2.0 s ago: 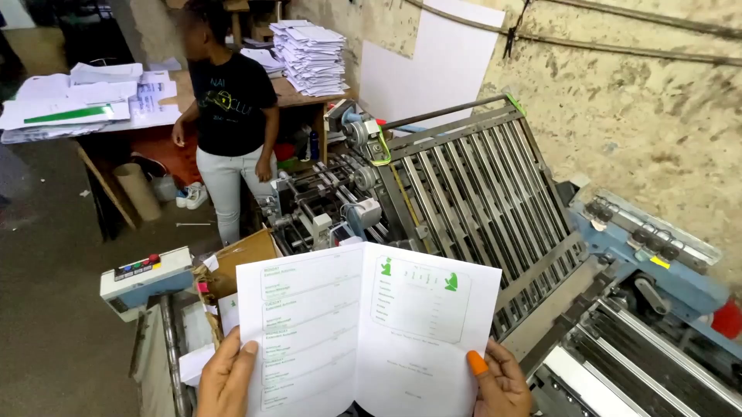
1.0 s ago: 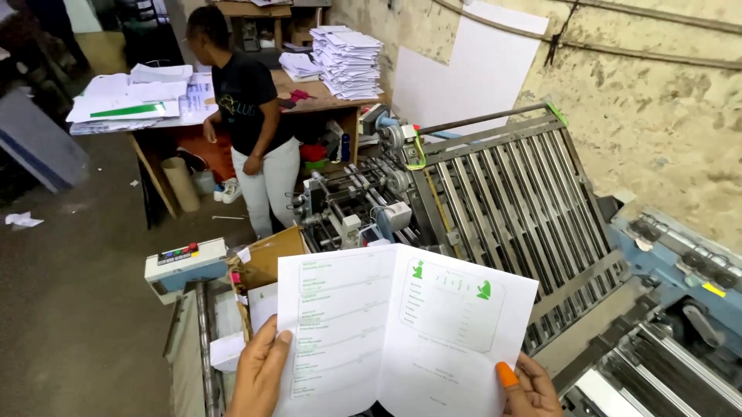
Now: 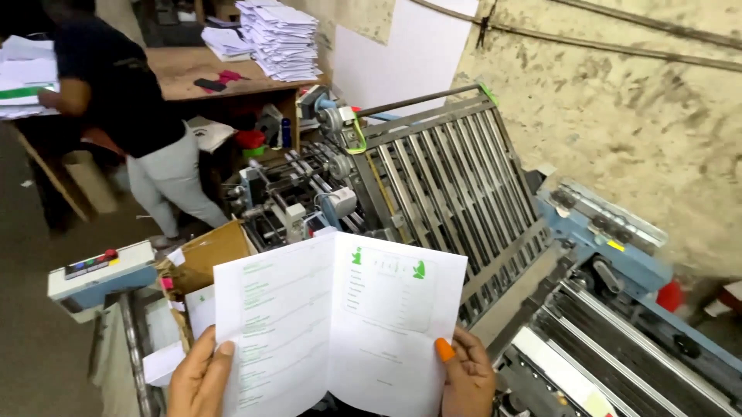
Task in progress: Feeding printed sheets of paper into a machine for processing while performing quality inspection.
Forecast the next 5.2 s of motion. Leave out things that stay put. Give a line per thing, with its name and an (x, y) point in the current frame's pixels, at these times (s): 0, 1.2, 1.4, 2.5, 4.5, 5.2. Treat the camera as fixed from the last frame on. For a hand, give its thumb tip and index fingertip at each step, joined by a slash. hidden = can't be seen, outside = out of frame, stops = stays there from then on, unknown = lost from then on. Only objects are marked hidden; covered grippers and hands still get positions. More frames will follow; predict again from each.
folded white sheet with green print: (334, 324) (344, 318) (346, 312) (306, 328) (289, 290) (222, 251)
folded white sheet with green print: (201, 313) (201, 313) (201, 313) (201, 313) (237, 308) (153, 283)
left hand: (229, 341)/(245, 322) (312, 345)/(329, 320) (310, 341)/(330, 317) (295, 355)/(300, 318) (208, 335)/(207, 330) (113, 323)/(120, 312)
right hand: (441, 341)/(448, 326) (337, 382)/(326, 348) (329, 393)/(319, 355) (301, 406)/(301, 337) (302, 301)/(321, 287) (225, 273)/(236, 262)

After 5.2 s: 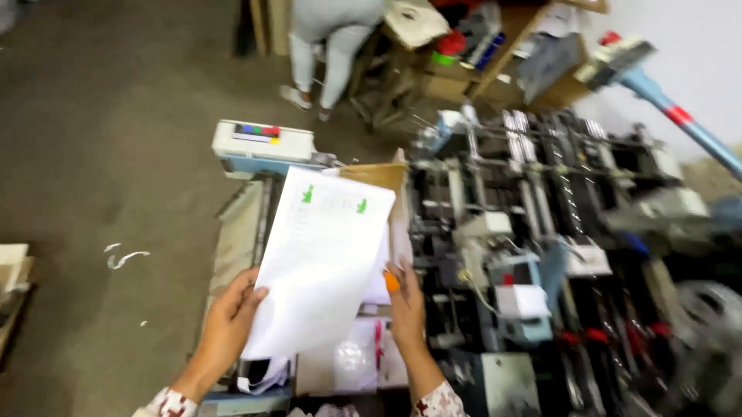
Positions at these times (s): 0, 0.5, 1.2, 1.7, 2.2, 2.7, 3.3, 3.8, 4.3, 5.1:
folded white sheet with green print: (397, 241) (447, 409) outside outside outside outside outside outside outside outside
left hand: (264, 290)/(273, 275) outside outside outside outside outside outside outside outside outside
right hand: (390, 279)/(403, 258) outside/(490, 392) outside outside outside outside outside outside outside outside

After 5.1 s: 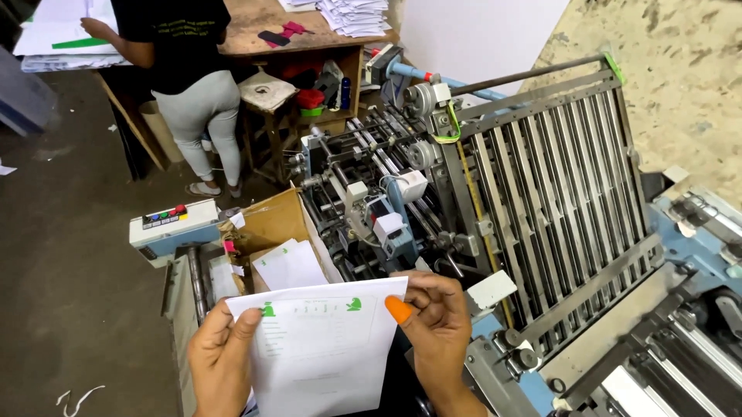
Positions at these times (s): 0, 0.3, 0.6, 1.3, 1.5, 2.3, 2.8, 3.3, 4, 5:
folded white sheet with green print: (319, 347) (322, 347) (324, 345) (327, 351) (327, 354) (325, 339) (337, 323) (359, 344) (370, 334) (484, 348)
left hand: (254, 311)/(262, 312) (252, 310)/(257, 312) (254, 311)/(259, 314) (258, 316)/(266, 319) (259, 317)/(263, 319) (255, 296)/(261, 320) (276, 302)/(278, 293) (313, 305)/(294, 327) (303, 302)/(295, 271) (353, 237)/(352, 242)
right hand: (393, 304)/(412, 286) (391, 303)/(404, 299) (395, 305)/(404, 299) (400, 307)/(416, 304) (400, 303)/(423, 283) (391, 302)/(400, 280) (405, 303)/(413, 282) (432, 280)/(443, 268) (432, 292)/(440, 278) outside/(623, 380)

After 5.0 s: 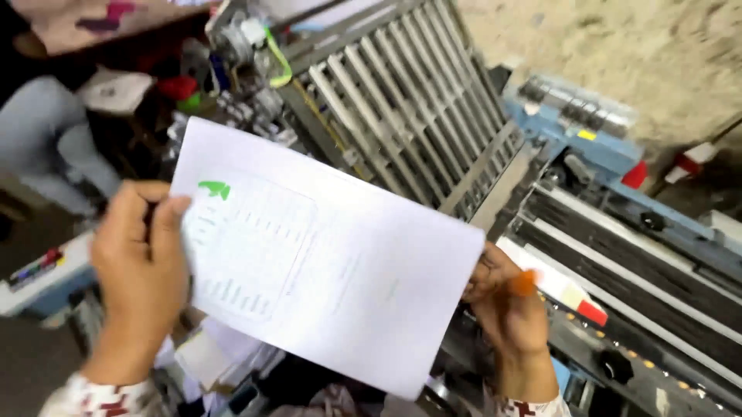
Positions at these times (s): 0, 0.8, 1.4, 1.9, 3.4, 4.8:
folded white sheet with green print: (325, 255) (404, 208) (410, 209) (394, 212) (390, 225) (350, 226)
left hand: (173, 200)/(175, 205) (299, 215)/(304, 223) (253, 205)/(249, 209) (248, 207)/(241, 213) (261, 213)/(249, 221) (224, 218)/(214, 223)
right hand: (539, 277)/(454, 238) (351, 284)/(365, 264) (391, 303)/(408, 254) (427, 315)/(464, 259) (440, 324)/(440, 321) (481, 309)/(478, 302)

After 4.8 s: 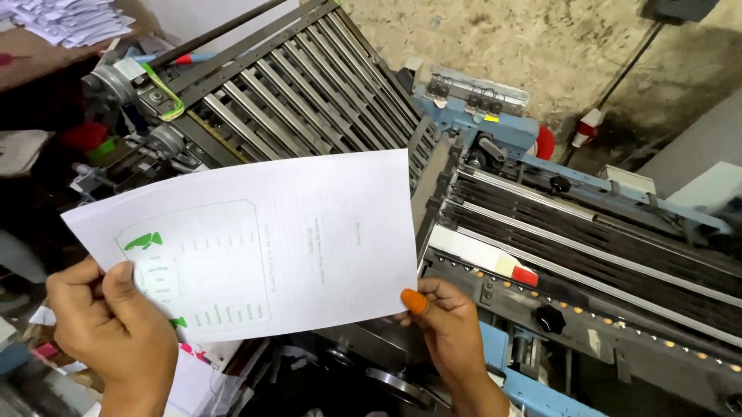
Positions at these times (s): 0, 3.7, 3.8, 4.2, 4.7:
folded white sheet with green print: (261, 246) (227, 252) (228, 253) (245, 278) (246, 281)
left hand: (115, 266)/(107, 273) (157, 265)/(170, 246) (162, 267)/(173, 248) (180, 282)/(188, 268) (159, 290)/(162, 279)

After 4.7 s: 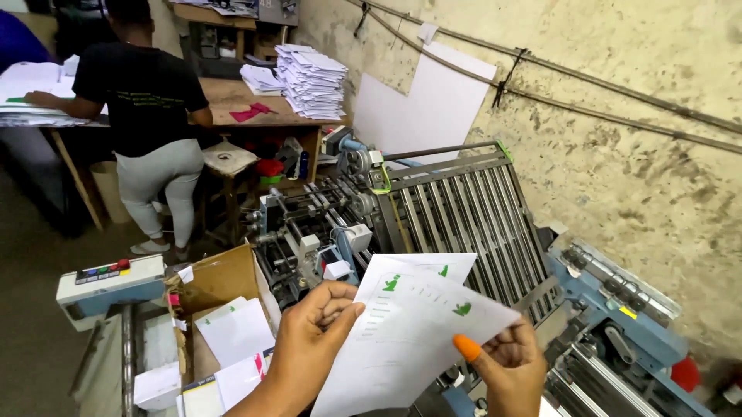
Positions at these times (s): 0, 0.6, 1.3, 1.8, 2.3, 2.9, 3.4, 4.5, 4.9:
folded white sheet with green print: (406, 336) (448, 314) (436, 325) (421, 331) (428, 341) (421, 347) (415, 349) (418, 343) (421, 332)
left hand: (359, 307)/(361, 301) (356, 276)/(395, 285) (401, 318)/(416, 316) (326, 275)/(325, 264) (323, 280)/(323, 268) (315, 279)/(312, 270) (311, 284)/(310, 270) (312, 281)/(311, 269) (314, 271)/(309, 260)
right hand: (457, 340)/(482, 310) (456, 348)/(461, 318) (461, 356)/(442, 313) (512, 374)/(518, 345) (522, 382)/(530, 357) (518, 382)/(525, 359) (512, 384)/(521, 361) (507, 375)/(514, 354) (508, 360)/(513, 341)

